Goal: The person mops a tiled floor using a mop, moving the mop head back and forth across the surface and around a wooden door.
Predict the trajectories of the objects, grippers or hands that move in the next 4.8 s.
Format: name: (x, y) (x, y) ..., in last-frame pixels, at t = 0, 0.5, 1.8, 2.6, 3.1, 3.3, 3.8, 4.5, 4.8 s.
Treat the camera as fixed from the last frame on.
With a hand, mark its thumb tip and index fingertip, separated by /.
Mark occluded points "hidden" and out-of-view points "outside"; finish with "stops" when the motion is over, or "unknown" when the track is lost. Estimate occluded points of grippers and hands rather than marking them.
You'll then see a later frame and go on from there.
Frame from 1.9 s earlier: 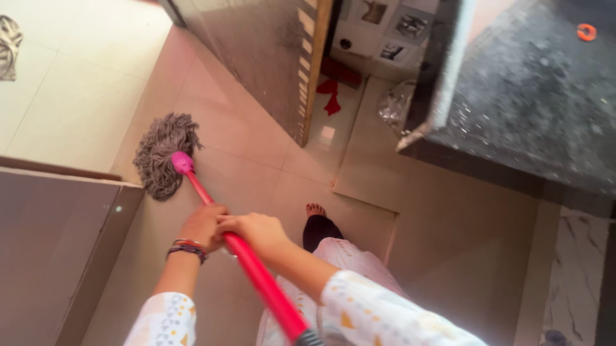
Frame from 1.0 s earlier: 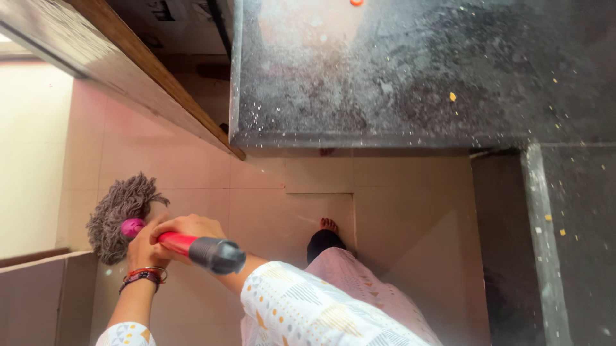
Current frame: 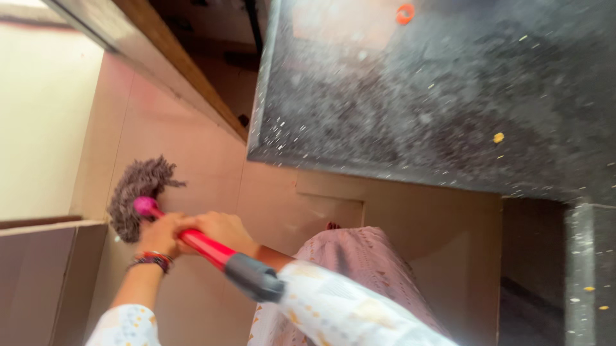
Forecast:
red-handled string mop: (159, 215) (164, 259) (147, 280) (133, 252) (154, 260) (145, 241) (140, 246) (132, 214) (128, 215)
left hand: (187, 238)/(183, 226) (189, 278)/(190, 272) (181, 298)/(182, 289) (168, 271)/(167, 262) (183, 291)/(182, 281) (184, 267)/(180, 260) (163, 270)/(164, 261) (181, 223)/(186, 211) (162, 232)/(167, 221)
right hand: (179, 248)/(177, 238) (183, 317)/(175, 311) outside/(157, 338) (154, 300)/(141, 302) (170, 332)/(159, 326) (172, 294)/(156, 292) (161, 302)/(152, 304) (152, 237)/(160, 233) (129, 261)/(135, 251)

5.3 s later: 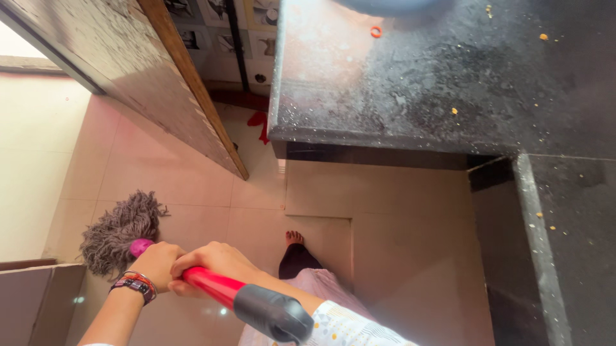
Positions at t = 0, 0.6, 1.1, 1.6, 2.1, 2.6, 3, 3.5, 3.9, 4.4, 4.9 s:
red-handled string mop: (147, 250) (121, 255) (166, 252) (134, 235) (168, 224) (156, 223) (132, 224) (149, 228) (135, 232) (146, 210) (173, 212)
left hand: (184, 275)/(183, 267) (150, 280)/(153, 261) (200, 279)/(198, 265) (174, 272)/(173, 247) (209, 251)/(212, 235) (186, 251)/(189, 244) (158, 247)/(163, 240) (174, 261)/(183, 242) (164, 244)/(134, 213) (166, 234)/(159, 215) (199, 241)/(192, 229)
right hand: (176, 292)/(178, 282) (136, 301)/(137, 292) (201, 302)/(196, 298) (172, 278)/(157, 282) (207, 259)/(198, 256) (159, 285)/(180, 275) (143, 284)/(148, 277) (134, 297)/(152, 292) (129, 279)/(117, 255) (160, 254)/(157, 248) (181, 266)/(178, 258)

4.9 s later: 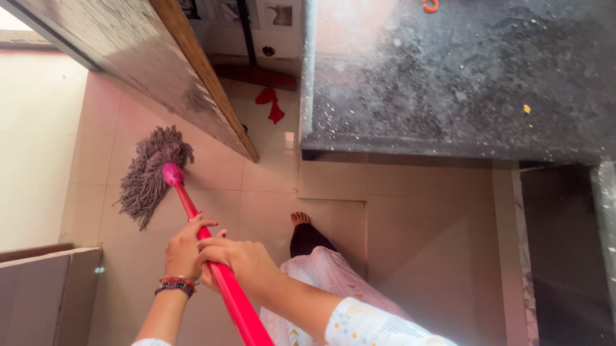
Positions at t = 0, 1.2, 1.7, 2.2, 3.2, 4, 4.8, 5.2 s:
red-handled string mop: (192, 211) (175, 238) (149, 244) (162, 247) (167, 285) (117, 314) outside outside
left hand: (218, 236)/(211, 224) (227, 241)/(222, 235) (198, 205)/(196, 191) (202, 232)/(200, 233) (206, 266)/(202, 263) (166, 283)/(166, 285) (122, 342)/(117, 343) (140, 314)/(133, 312)
right hand: (206, 272)/(202, 265) (234, 268)/(227, 262) (184, 218)/(180, 217) (209, 246)/(199, 245) (214, 275)/(197, 279) (162, 303)/(146, 301) outside (124, 322)/(112, 335)

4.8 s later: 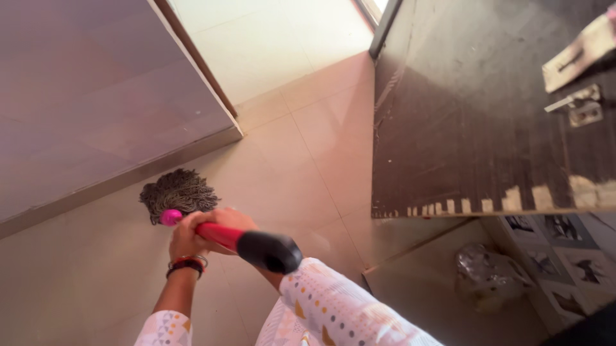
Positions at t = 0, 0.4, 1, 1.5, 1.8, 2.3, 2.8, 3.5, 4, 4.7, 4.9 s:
red-handled string mop: (178, 219) (204, 209) (168, 202) (185, 168) (167, 186) (190, 166) (174, 176) (183, 166) (167, 201) (163, 205) (153, 209)
left hand: (214, 225)/(211, 221) (242, 231)/(242, 225) (202, 227)/(203, 224) (222, 171)/(219, 184) (199, 194)/(203, 197) (237, 178)/(229, 165) (200, 185)/(198, 183) (228, 183)/(221, 182) (208, 217)/(209, 208) (216, 212)/(217, 213) (200, 207)/(198, 201)
right hand: (199, 243)/(195, 235) (250, 242)/(237, 239) (203, 222)/(190, 223) (229, 187)/(218, 181) (203, 188)/(199, 189) (247, 173)/(232, 176) (215, 198)/(204, 195) (217, 190)/(217, 182) (211, 231)/(208, 223) (181, 219)/(174, 214) (178, 212)/(172, 203)

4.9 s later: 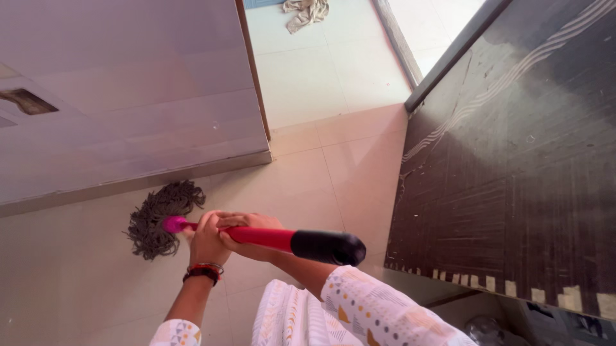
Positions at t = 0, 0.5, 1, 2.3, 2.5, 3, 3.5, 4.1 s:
red-handled string mop: (193, 227) (202, 249) (206, 243) (251, 201) (247, 192) (267, 174) (235, 166) (274, 156)
left hand: (232, 230)/(230, 223) (235, 258)/(232, 257) (245, 250)/(246, 250) (279, 215)/(278, 208) (273, 206)/(268, 197) (295, 200)/(290, 199) (261, 174)/(258, 168) (299, 174)/(296, 176)
right hand: (223, 238)/(216, 226) (237, 278)/(226, 267) (245, 268)/(238, 257) (285, 223)/(282, 220) (279, 208)/(276, 204) (313, 194)/(304, 191) (268, 175)/(259, 171) (308, 173)/(302, 167)

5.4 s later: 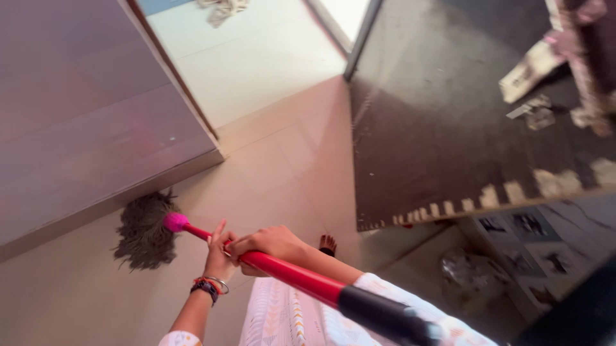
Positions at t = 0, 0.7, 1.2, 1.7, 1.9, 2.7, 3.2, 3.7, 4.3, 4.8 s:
red-handled string mop: (204, 235) (222, 235) (282, 260) (237, 196) (261, 221) (250, 204) (289, 248) (244, 229) (240, 194) (231, 176)
left hand: (237, 251)/(236, 241) (236, 244)/(249, 239) (298, 285)/(307, 267) (234, 216)/(241, 206) (272, 247)/(271, 244) (256, 235)/(256, 224) (298, 271)/(295, 270) (268, 246)/(258, 250) (271, 215)/(271, 213) (265, 190)/(262, 190)
right hand: (247, 266)/(235, 260) (247, 279)/(242, 267) (316, 327)/(308, 314) (242, 238)/(236, 231) (286, 276)/(279, 266) (257, 266)/(252, 256) (324, 308)/(315, 297) (260, 278)/(259, 272) (279, 229)/(273, 225) (281, 192)/(271, 190)

